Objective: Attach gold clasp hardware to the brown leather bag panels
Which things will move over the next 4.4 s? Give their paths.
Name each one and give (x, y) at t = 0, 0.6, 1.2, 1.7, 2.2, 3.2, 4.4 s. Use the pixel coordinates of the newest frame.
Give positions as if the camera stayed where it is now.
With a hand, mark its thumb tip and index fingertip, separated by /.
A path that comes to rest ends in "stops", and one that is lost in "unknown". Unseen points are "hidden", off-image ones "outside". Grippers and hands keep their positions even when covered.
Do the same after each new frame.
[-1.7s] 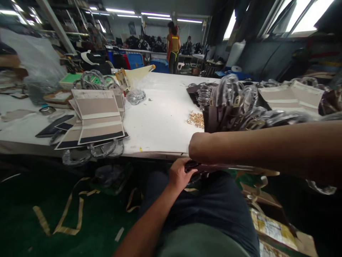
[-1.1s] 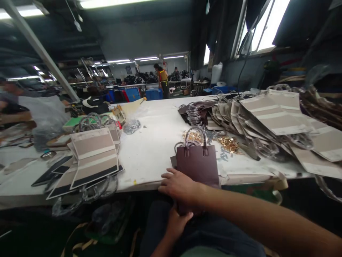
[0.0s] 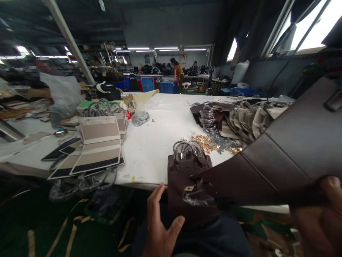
brown leather bag panel with beige lining: hidden (199, 198) (201, 189) (204, 200) (200, 204) (192, 212) (196, 213)
small gold clasp: hidden hidden hidden (256, 171) (200, 172) (188, 174) (190, 172)
left hand: (178, 214)/(163, 188) (172, 183)/(175, 175) (188, 160)/(182, 153) (189, 172)/(180, 160) (189, 176)/(188, 175) (178, 175)/(182, 184) (188, 175)/(191, 170)

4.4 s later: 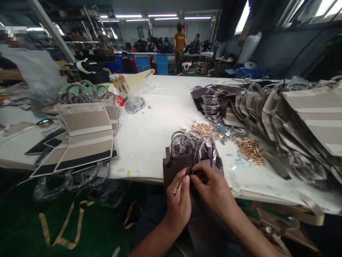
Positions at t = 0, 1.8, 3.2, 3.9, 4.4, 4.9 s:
brown leather bag panel with beige lining: (199, 221) (186, 184) (193, 183) (195, 182) (194, 187) (197, 203)
small gold clasp: hidden hidden (202, 145) (204, 146) (206, 147) (212, 159)
left hand: (189, 177)/(193, 169) (195, 148)/(195, 146) (198, 149)/(194, 141) (213, 137)/(211, 134) (201, 157)/(196, 145) (199, 165)/(198, 156)

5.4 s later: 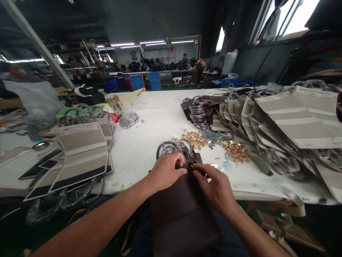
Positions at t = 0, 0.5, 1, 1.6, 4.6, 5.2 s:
brown leather bag panel with beige lining: (181, 213) (181, 213) (181, 216) (179, 202) (180, 206) (180, 206)
small gold clasp: (192, 167) (192, 171) (194, 172) (189, 174) (171, 187) (177, 183)
left hand: (184, 170)/(180, 168) (186, 171)/(182, 171) (187, 172)/(186, 177) (178, 169)/(178, 172) (175, 194)/(178, 184) (176, 187)/(179, 179)
right hand: (196, 172)/(192, 167) (196, 174)/(192, 171) (196, 175)/(195, 167) (193, 167)/(194, 156) unknown

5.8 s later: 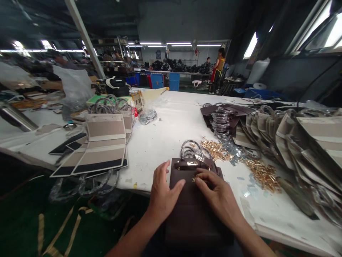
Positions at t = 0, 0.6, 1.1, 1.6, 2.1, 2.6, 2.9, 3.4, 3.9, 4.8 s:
brown leather bag panel with beige lining: (192, 211) (195, 208) (200, 200) (203, 205) (203, 206) (204, 207) (202, 204) (205, 207) (205, 208) (203, 209)
small gold clasp: (178, 168) (181, 163) (184, 158) (191, 162) (189, 163) (189, 163) (188, 160) (187, 164) (188, 164) (188, 166)
small gold clasp: (194, 179) (188, 168) hidden hidden hidden hidden hidden hidden hidden hidden
left hand: (180, 181)/(171, 162) (186, 166)/(184, 159) (186, 154)/(199, 156) (189, 156)/(205, 161) (186, 158)/(202, 162) (187, 157)/(204, 160) (187, 156)/(203, 157) (185, 157)/(199, 159) (185, 157)/(200, 159) (186, 162)/(201, 162)
right hand: (198, 179)/(196, 180) (193, 169)/(189, 167) (211, 161)/(205, 158) (211, 163)/(207, 163) (211, 167)/(203, 161) (209, 166)/(203, 160) (208, 164)/(202, 159) (206, 166)/(199, 163) (205, 166)/(201, 166) (205, 172)/(198, 169)

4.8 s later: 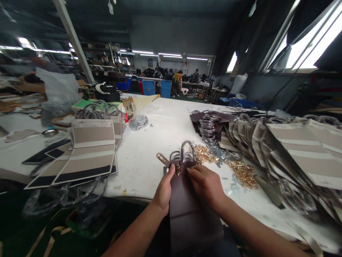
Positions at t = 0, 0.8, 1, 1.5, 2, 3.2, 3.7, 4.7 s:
brown leather bag panel with beige lining: (193, 213) (175, 175) (137, 179) (84, 160) (90, 158) stops
brown leather bag panel with beige lining: hidden hidden hidden (185, 197) (190, 199) (180, 225) (180, 225) (178, 230)
small gold clasp: hidden hidden hidden hidden (244, 174) (179, 200) (176, 202) (176, 192)
left hand: (175, 164)/(189, 164) (71, 205)/(73, 149) (62, 171)/(73, 152) (106, 141)/(97, 132) (172, 185)/(163, 175) (177, 203)/(177, 194) (174, 199)/(175, 204) (162, 190)/(162, 188)
right hand: (192, 173)/(186, 171) (160, 165)/(155, 124) (132, 137)/(128, 118) (199, 168)/(198, 168) (246, 176)/(244, 174) (179, 194)/(180, 195) (178, 207)/(172, 204) (178, 192)/(178, 189)

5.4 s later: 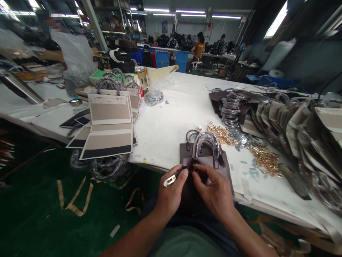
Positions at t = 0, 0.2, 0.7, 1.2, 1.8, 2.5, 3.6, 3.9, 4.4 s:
brown leather bag panel with beige lining: (193, 200) (194, 200) (197, 197) (200, 197) (206, 181) (226, 187) (211, 185) (209, 183) (214, 184)
small gold clasp: (193, 169) (193, 168) (194, 166) (196, 166) (190, 159) hidden hidden hidden hidden
small gold clasp: hidden hidden hidden hidden hidden (250, 163) (219, 167) (223, 164) (230, 159)
left hand: (188, 171)/(187, 167) (191, 172)/(191, 168) (190, 163)/(194, 166) (194, 163)/(198, 167) (188, 157)/(178, 148) (231, 173)/(232, 162) (219, 156)/(224, 154) (227, 158)/(228, 160) (220, 157)/(221, 150)
right hand: (196, 173)/(193, 167) (196, 173)/(194, 167) (198, 171)/(193, 168) (199, 167)/(198, 163) (250, 161)/(249, 162) (252, 164)/(244, 163) (223, 169)/(220, 171) (218, 168)/(213, 166) (233, 161)/(229, 160)

